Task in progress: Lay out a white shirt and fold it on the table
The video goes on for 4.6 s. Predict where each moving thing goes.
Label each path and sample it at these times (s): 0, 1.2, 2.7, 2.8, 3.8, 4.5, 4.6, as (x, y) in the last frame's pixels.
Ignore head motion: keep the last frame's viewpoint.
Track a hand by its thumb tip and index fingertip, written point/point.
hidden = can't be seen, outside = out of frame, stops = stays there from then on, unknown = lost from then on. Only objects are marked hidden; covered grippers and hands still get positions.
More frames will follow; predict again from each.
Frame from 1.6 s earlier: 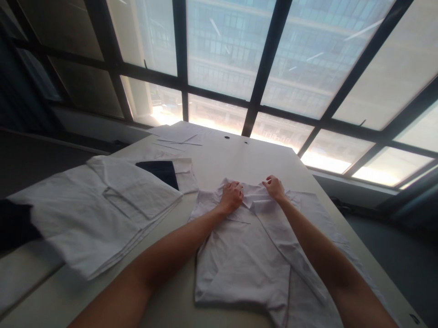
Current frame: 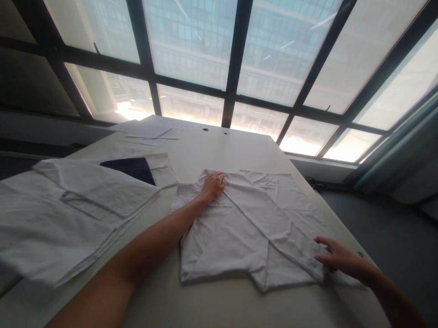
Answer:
left hand: (224, 180)/(226, 176) (223, 182)/(225, 179) (225, 181)/(223, 172) (235, 184)/(233, 176) (241, 189)/(244, 178) (230, 179)/(218, 172) (226, 178)/(214, 171)
right hand: (316, 257)/(313, 244) (239, 170)/(240, 168) (324, 235)/(315, 228) (318, 236)/(311, 228) (239, 180)/(237, 173) (234, 177)/(234, 171) (234, 177)/(234, 171)

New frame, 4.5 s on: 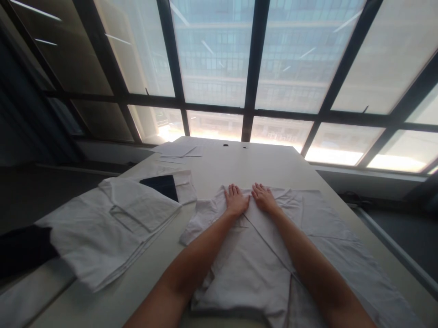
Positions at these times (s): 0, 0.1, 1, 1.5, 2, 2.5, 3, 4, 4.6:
right hand: (253, 192)/(252, 185) (253, 192)/(253, 185) (260, 191)/(264, 185) (247, 194)/(245, 186) (255, 191)/(260, 184) (245, 196)/(244, 187) (251, 193)/(256, 185) (253, 193)/(259, 185) (256, 190)/(261, 183)

